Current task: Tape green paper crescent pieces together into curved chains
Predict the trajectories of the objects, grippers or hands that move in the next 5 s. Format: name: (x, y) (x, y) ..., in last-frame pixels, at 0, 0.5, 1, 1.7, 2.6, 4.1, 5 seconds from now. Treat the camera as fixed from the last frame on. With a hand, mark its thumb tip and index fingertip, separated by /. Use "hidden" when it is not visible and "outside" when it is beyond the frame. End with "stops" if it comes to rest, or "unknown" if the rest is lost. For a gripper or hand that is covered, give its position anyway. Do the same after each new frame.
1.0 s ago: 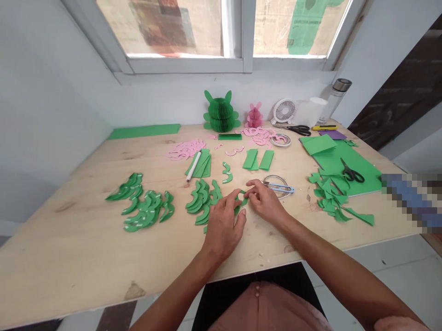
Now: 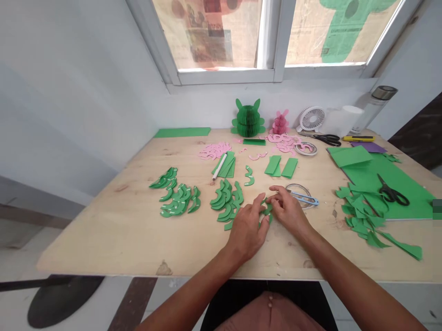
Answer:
left hand: (265, 217)/(266, 195) (265, 219)/(269, 199) (263, 219)/(267, 200) (264, 222)/(270, 213) stops
right hand: (274, 202)/(268, 190) (273, 201)/(268, 191) (273, 200)/(269, 191) (274, 204)/(272, 205) (274, 203)/(270, 206) (270, 201)/(274, 208) (273, 202)/(274, 207)

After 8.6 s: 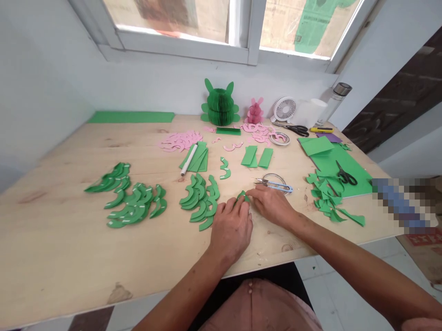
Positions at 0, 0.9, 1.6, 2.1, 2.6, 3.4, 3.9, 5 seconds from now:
left hand: (247, 215)/(250, 210) (244, 212)/(249, 204) (246, 211)/(249, 199) (246, 212)/(253, 204) (246, 212)/(252, 204) (239, 210)/(244, 191) (241, 211)/(243, 187) (243, 210)/(239, 183)
right hand: (255, 198)/(248, 199) (254, 200)/(249, 200) (258, 196)/(252, 195) (254, 202)/(253, 201) (254, 203)/(254, 203) (254, 204)/(254, 205) (248, 211)/(248, 213) (251, 203)/(252, 205)

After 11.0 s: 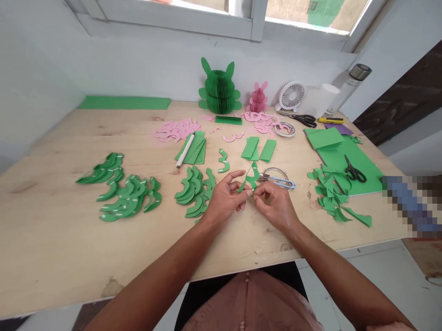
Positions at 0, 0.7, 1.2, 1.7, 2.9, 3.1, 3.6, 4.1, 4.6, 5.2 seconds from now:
green paper crescent chain: (252, 180) (251, 180) (251, 180) (255, 179) (257, 180) stops
right hand: (258, 197)/(256, 199) (256, 195)/(252, 196) (256, 192)/(254, 190) (255, 195)/(257, 199) (258, 195)/(259, 197) (257, 196)/(260, 198) (255, 197)/(260, 200) (255, 197)/(258, 201) (255, 199)/(256, 202) (256, 197)/(264, 202)

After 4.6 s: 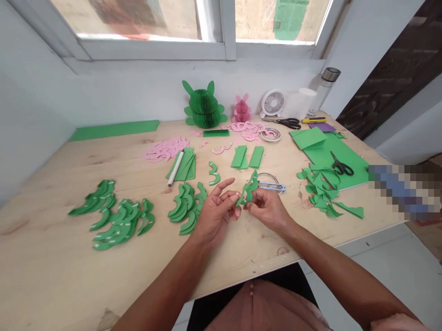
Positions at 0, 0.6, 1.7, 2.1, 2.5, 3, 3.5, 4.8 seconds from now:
green paper crescent chain: (249, 189) (246, 188) (250, 190) (245, 195) (241, 201) (241, 206) (240, 210) (239, 217)
left hand: (241, 196)/(235, 180) (241, 195)/(234, 179) (241, 197)/(232, 181) (240, 198)/(229, 178) (240, 198)/(229, 179) (236, 198)/(241, 193) (236, 198)/(242, 192) (244, 205)/(248, 190)

